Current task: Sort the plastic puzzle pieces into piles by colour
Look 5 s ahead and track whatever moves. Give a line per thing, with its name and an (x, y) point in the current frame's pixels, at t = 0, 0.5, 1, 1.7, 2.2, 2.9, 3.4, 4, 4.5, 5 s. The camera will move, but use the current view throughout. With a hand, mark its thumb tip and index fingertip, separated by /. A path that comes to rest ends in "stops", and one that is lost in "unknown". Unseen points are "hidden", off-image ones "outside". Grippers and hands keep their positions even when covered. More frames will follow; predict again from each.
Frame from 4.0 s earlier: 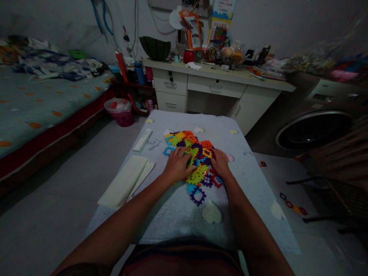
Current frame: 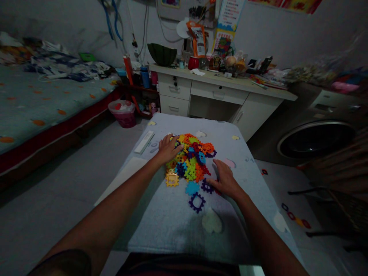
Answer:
left hand: (181, 146)/(179, 138) (183, 147)/(183, 143) (176, 146)/(177, 143) (177, 148)/(178, 146) (174, 146)/(176, 143) (174, 146)/(175, 143) (174, 145)/(174, 141) (174, 143)/(174, 139) stops
right hand: (206, 179)/(212, 161) (193, 182)/(199, 160) (191, 156)/(202, 138) (184, 194)/(186, 166) (190, 171)/(197, 151) (186, 190)/(190, 165) (187, 152)/(189, 146) (183, 133)/(185, 136) (186, 139)/(185, 137) (211, 146)/(208, 145)

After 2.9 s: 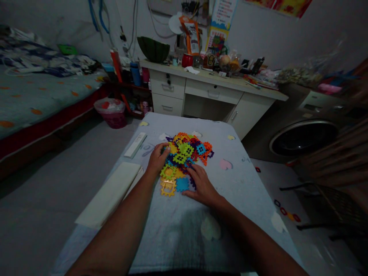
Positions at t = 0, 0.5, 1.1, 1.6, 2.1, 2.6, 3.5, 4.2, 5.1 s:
heap of colourful puzzle pieces: (183, 156) (181, 157) (179, 161) (180, 166) stops
small orange puzzle tile: hidden hidden hidden hidden hidden (199, 140) (219, 134) (221, 137) (221, 133)
left hand: (169, 148)/(169, 145) (169, 147)/(168, 143) (169, 145)/(168, 140) (170, 144)/(170, 140) (169, 143)/(170, 141) (163, 142)/(168, 140) (158, 143)/(165, 139) (166, 146)/(165, 141) (167, 145)/(168, 145)
right hand: (182, 196)/(186, 169) (183, 154)/(185, 148) (178, 134)/(180, 137) (182, 141)/(180, 138) (208, 147)/(204, 146) (204, 148)/(203, 144) (224, 137)/(222, 136) (223, 142)/(223, 139) (224, 138)/(223, 136)

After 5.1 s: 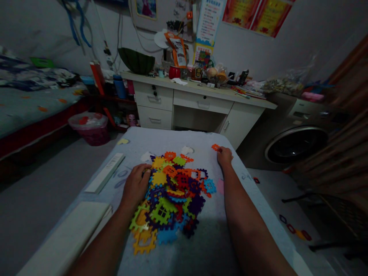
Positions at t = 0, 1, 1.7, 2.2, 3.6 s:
orange cut-out puzzle piece: (187, 159) (188, 158) (204, 155) (222, 148) (219, 148)
solid lime green puzzle tile: (179, 161) (179, 161) (179, 161) (179, 161) (191, 159)
right hand: (219, 152)/(217, 150) (193, 162)/(191, 159) (209, 154)/(207, 154) (223, 150)/(222, 149) (196, 160)/(190, 155)

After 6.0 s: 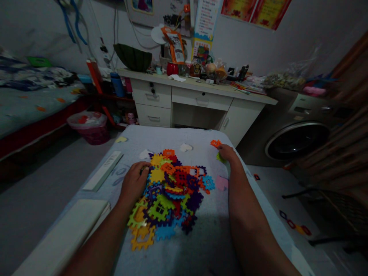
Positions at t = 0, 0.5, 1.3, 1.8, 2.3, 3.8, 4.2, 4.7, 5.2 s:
orange square frame piece: (193, 172) (193, 172) (193, 172) (193, 172) (193, 172) (193, 171) (193, 168) (206, 155) (206, 156)
right hand: (220, 152)/(216, 149) (220, 152)/(216, 148) (219, 150)/(217, 146) (219, 162)/(219, 155) (217, 160)/(214, 151) (199, 172)/(199, 170) (198, 171)/(199, 168) (211, 158)/(209, 157) (208, 159)/(208, 153)

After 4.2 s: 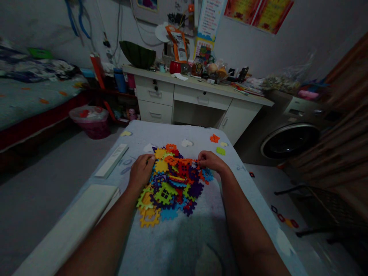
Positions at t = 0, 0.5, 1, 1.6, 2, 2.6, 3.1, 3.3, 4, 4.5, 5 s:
orange square frame piece: (194, 161) (206, 150) (205, 151) (212, 139) stops
orange triangle piece: hidden hidden (184, 161) (184, 161) (184, 161) (183, 160) (205, 141) (221, 138) (221, 140) stops
right hand: (198, 164)/(199, 162) (210, 153)/(208, 152) (208, 155)/(207, 149) (212, 142)/(213, 140) (207, 142)/(208, 140) (190, 162)/(188, 161) (210, 141)/(208, 142) (225, 140)/(223, 139) (223, 146)/(222, 141) (220, 150)/(219, 143) (210, 142)/(206, 137)

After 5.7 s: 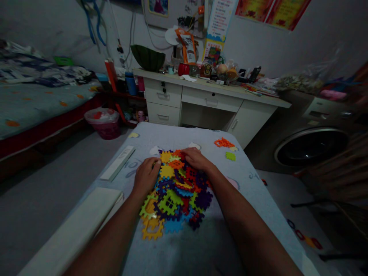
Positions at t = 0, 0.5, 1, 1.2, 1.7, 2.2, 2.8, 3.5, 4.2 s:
orange window puzzle tile: (179, 154) (185, 155) (189, 152) (197, 149) (206, 152) (217, 142) (222, 141) stops
right hand: (186, 158)/(179, 154) (192, 160)/(187, 159) (193, 153)/(191, 154) (201, 148)/(199, 148) (211, 155)/(207, 146) (217, 146)/(218, 145) (226, 148)/(223, 143) (186, 160)/(182, 157) (183, 161)/(183, 156)

